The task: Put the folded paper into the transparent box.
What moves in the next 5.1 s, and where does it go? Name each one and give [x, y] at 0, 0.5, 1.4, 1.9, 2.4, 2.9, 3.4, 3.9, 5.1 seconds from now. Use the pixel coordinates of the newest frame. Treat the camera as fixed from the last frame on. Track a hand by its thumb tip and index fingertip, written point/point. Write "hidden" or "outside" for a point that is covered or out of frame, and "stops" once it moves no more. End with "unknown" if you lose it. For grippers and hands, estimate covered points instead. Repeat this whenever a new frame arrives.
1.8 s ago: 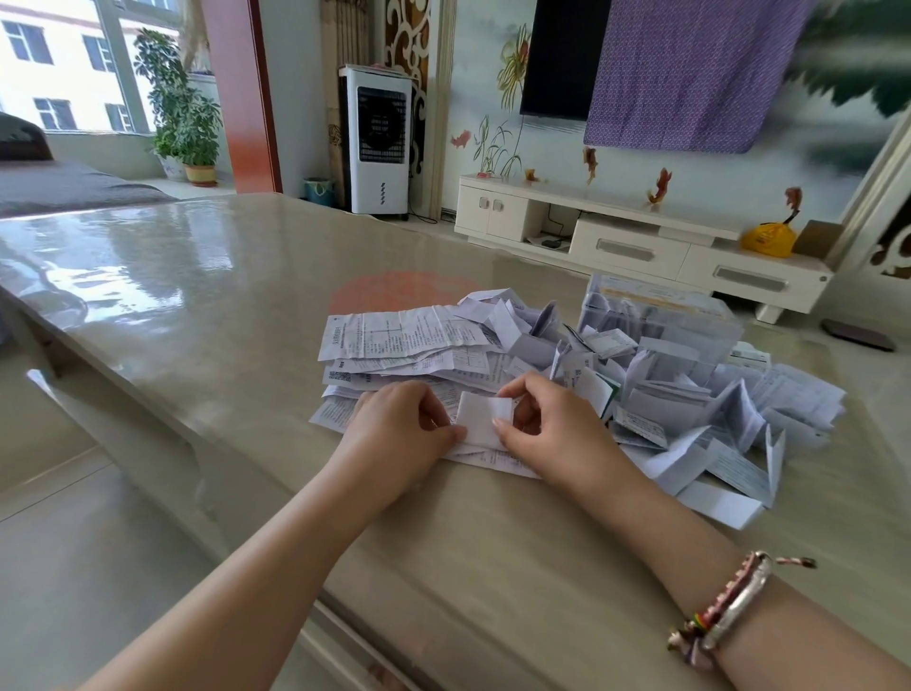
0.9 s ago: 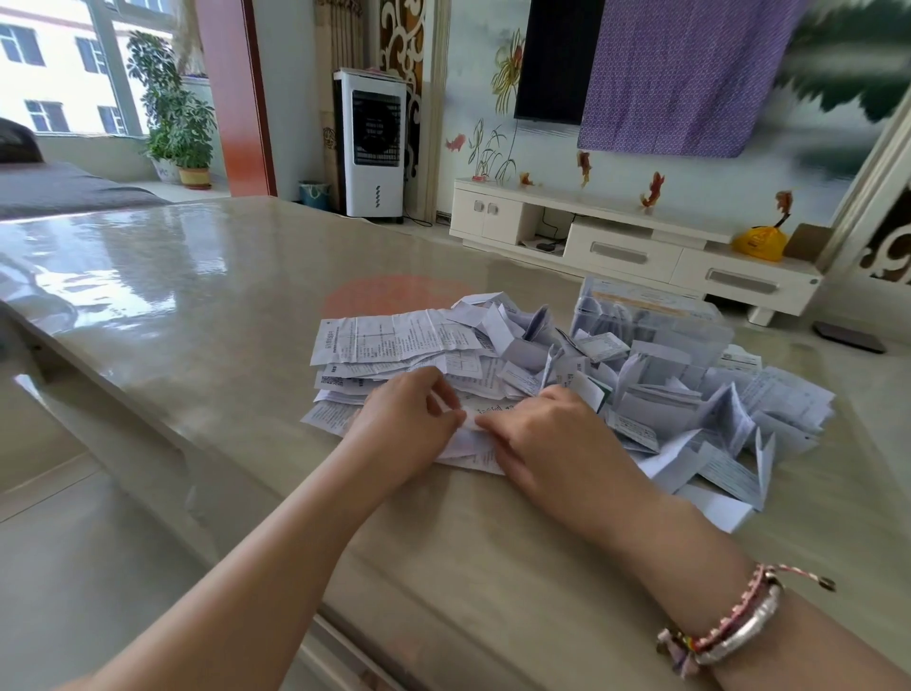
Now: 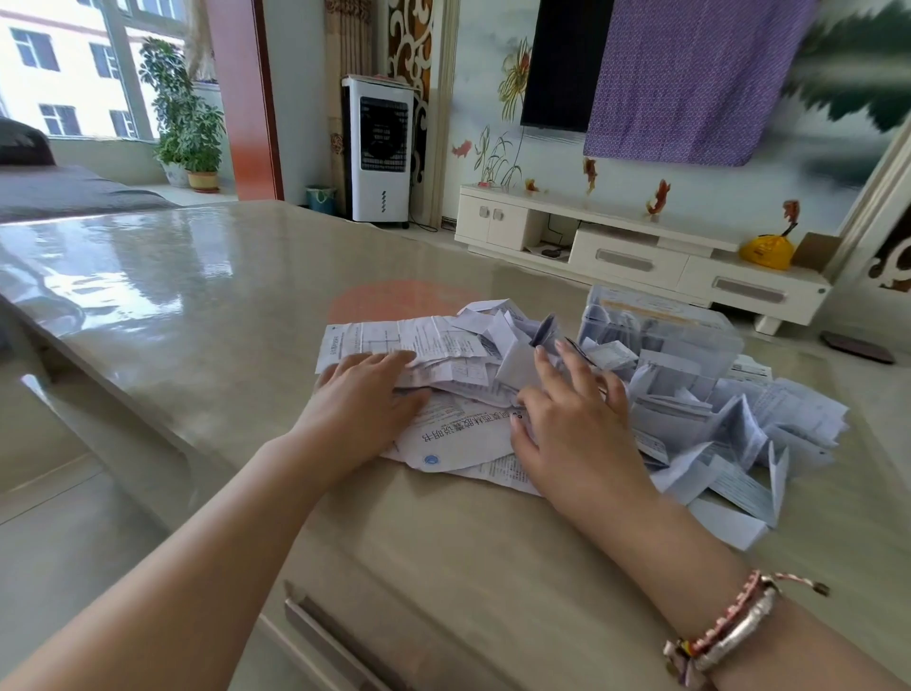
small folded white paper: [520, 366] [538, 372] stops
white printed paper slip: [408, 339] [420, 363] [461, 406] [444, 388] [450, 418] [461, 431] [459, 430] [457, 434] [461, 438]
left hand: [428, 384]/[412, 343] [401, 380]/[417, 363] [430, 436]/[426, 410] [436, 415]/[424, 425] [414, 432]/[392, 372] [455, 461]/[447, 425] [426, 430]/[420, 410] [429, 433]/[417, 398] [424, 428]/[424, 418]
right hand: [518, 421]/[528, 421] [485, 428]/[481, 429] [522, 403]/[550, 364] [498, 407]/[516, 366] [496, 433]/[501, 378] [485, 452]/[473, 423] [498, 426]/[506, 416] [498, 442]/[491, 413] [526, 445]/[494, 423]

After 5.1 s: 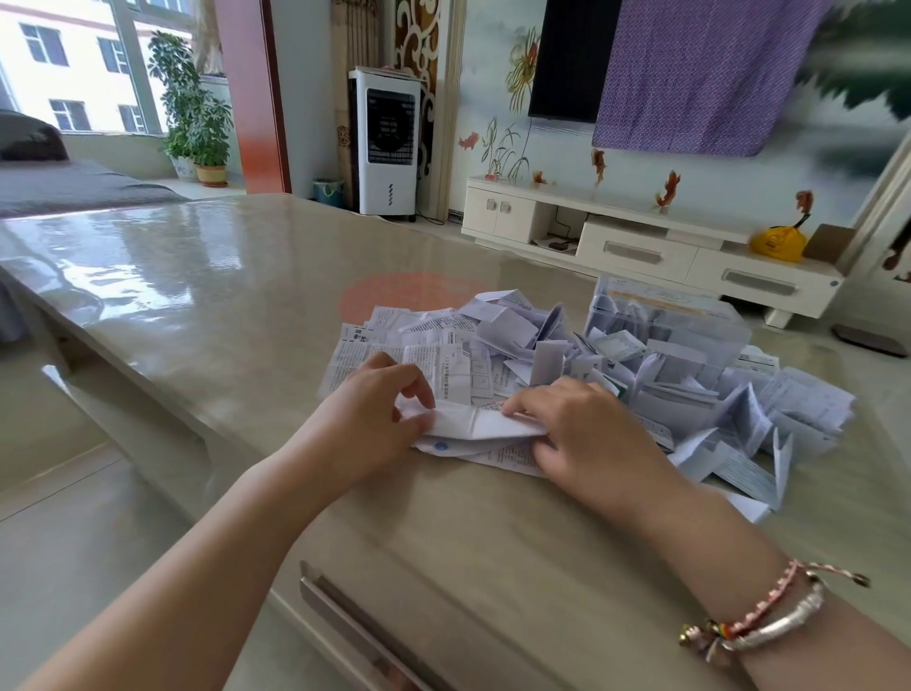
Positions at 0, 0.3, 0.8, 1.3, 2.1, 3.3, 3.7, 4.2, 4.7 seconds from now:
white printed paper slip: [471, 423] [476, 428] [468, 442] [477, 409] [579, 304] stops
paper slip with dense text: hidden hidden hidden [447, 354] [466, 384] [467, 414] [471, 429] stops
left hand: [435, 414]/[435, 404] [450, 434]/[455, 416] [451, 436]/[441, 413] [463, 383]/[459, 380] [417, 385]/[438, 414] [440, 421]/[431, 393] [456, 433]/[470, 409] [454, 423]/[454, 421] [443, 414]/[440, 387]
right hand: [534, 430]/[503, 409] [485, 413]/[483, 377] [468, 435]/[485, 397] [497, 417]/[478, 419] [514, 392]/[497, 356] [489, 426]/[499, 402] [486, 439]/[483, 405] [498, 420]/[490, 421] [508, 429]/[507, 394]

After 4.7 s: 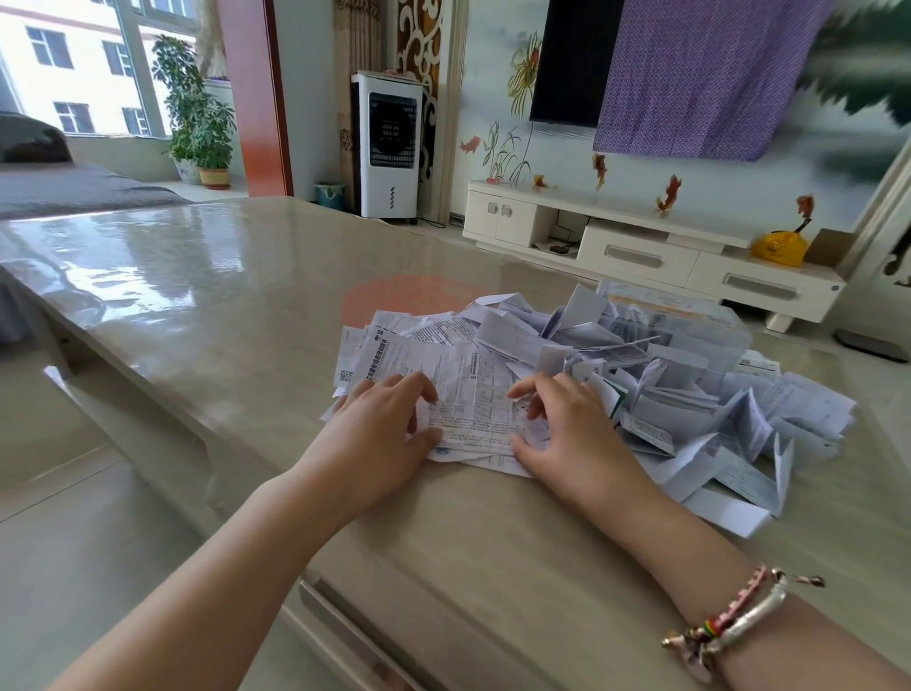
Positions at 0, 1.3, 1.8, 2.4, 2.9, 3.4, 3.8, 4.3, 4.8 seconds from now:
paper slip with dense text: [474, 432] [477, 444] [475, 404] [623, 302] stops
thin white leaflet: [427, 365] [427, 365] [433, 372] [439, 380] [447, 383] [463, 398] [474, 405] [477, 429] [488, 439]
left hand: [443, 418]/[440, 390] [462, 424]/[460, 407] [462, 388]/[468, 374] [392, 382]/[393, 344] [413, 368]/[424, 350] [467, 318]/[439, 306] [468, 437]/[463, 410] [458, 436]/[440, 377] [487, 469]/[481, 428]
right hand: [508, 433]/[507, 398] [470, 441]/[482, 402] [497, 413]/[477, 411] [519, 387]/[497, 355] [460, 441]/[455, 378] [474, 430]/[471, 441] [498, 435]/[478, 429] [503, 442]/[520, 409] [483, 459]/[490, 431]

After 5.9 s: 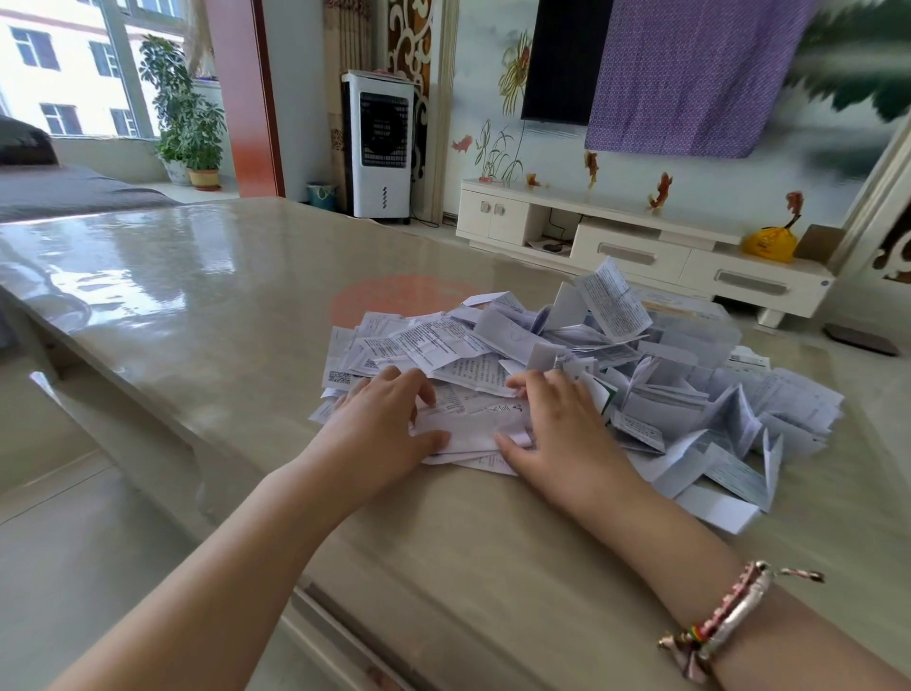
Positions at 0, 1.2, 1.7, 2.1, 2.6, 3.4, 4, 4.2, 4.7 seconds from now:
thin white leaflet: [471, 425] [464, 426] [464, 433] [454, 421] [496, 325] [471, 362] stops
creased white instruction slip: [430, 343] [430, 343] [430, 343] [430, 343] [431, 359] [432, 390] [429, 367] [435, 397] [439, 409]
left hand: [446, 432]/[434, 400] [433, 429]/[447, 404] [446, 436]/[446, 407] [402, 382]/[415, 358] [391, 392]/[406, 361] [456, 416]/[453, 371] [413, 395]/[400, 354] [412, 407]/[392, 362] [421, 409]/[439, 382]
right hand: [498, 427]/[503, 381] [462, 437]/[485, 409] [489, 437]/[474, 411] [476, 436]/[462, 430] [506, 374]/[508, 319] [482, 432]/[441, 397] [501, 405]/[468, 398] [496, 411]/[470, 412] [471, 438]/[462, 419]

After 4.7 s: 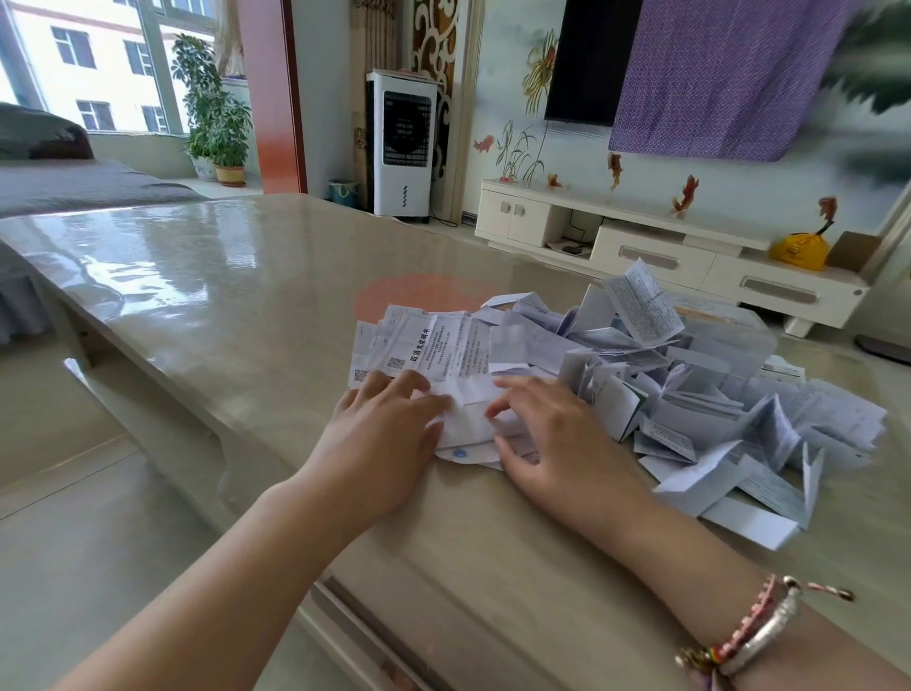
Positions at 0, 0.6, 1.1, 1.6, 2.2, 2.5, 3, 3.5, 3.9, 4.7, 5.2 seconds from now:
creased white instruction slip: [470, 409] [462, 415] [468, 416] [481, 418] [457, 415] [470, 425] [469, 429] [463, 438] [465, 438] [470, 438] [459, 440]
left hand: [447, 408]/[465, 382] [453, 410]/[461, 387] [455, 414]/[462, 396] [438, 412]/[463, 392] [407, 414]/[460, 390] [449, 421]/[449, 426] [440, 404]/[409, 426] [425, 415]/[409, 412] [423, 414]/[406, 408] [437, 418]/[407, 412] [412, 431]/[416, 386]
right hand: [497, 439]/[488, 419] [485, 441]/[464, 415] [462, 431]/[479, 418] [546, 430]/[534, 401] [501, 438]/[488, 431] [512, 419]/[509, 421] [480, 417]/[494, 422] [467, 422]/[512, 434] [470, 415]/[517, 438] [500, 433]/[534, 408] [514, 437]/[530, 412]

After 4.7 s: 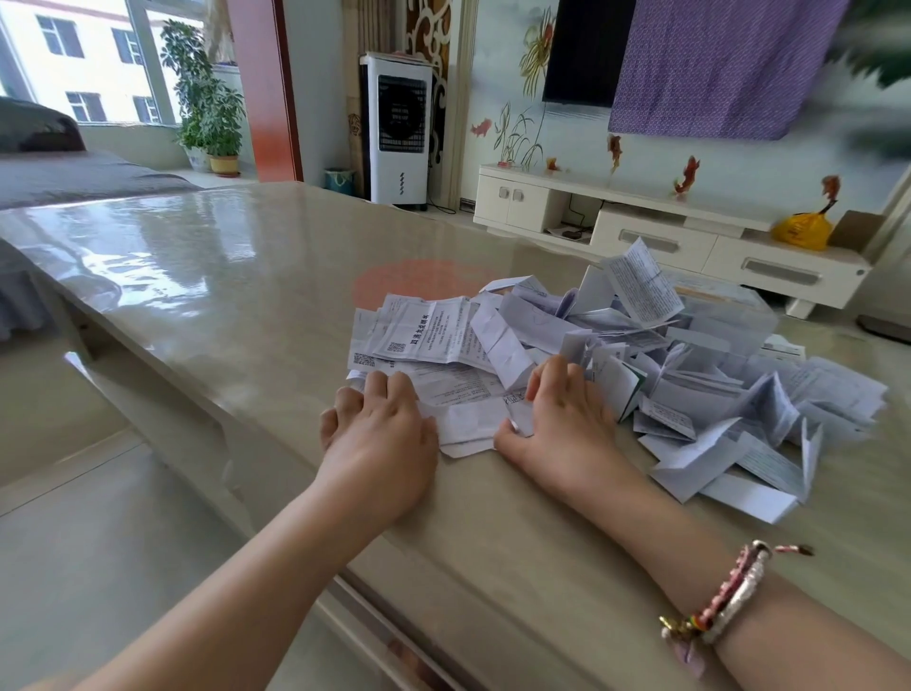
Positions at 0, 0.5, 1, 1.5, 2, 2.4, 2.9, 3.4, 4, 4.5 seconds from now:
creased white instruction slip: [470, 420] [459, 422] [444, 435] [470, 445] [486, 429] [489, 434] [483, 431] [487, 431] [482, 433] hidden
left hand: [437, 401]/[407, 395] [412, 414]/[415, 370] [410, 412]/[419, 401] [423, 414]/[453, 409] [465, 449]/[473, 449] [472, 415]/[454, 444] [468, 413]/[444, 424] [470, 413]/[447, 411] [411, 356]/[415, 354] [439, 334]/[434, 335]
right hand: [500, 414]/[533, 389] [514, 418]/[529, 394] [450, 444]/[441, 413] [507, 446]/[499, 449] [497, 427]/[527, 448] [492, 416]/[525, 441] [494, 413]/[515, 428] [495, 430]/[525, 418] [473, 447]/[472, 430] [457, 355]/[449, 345]

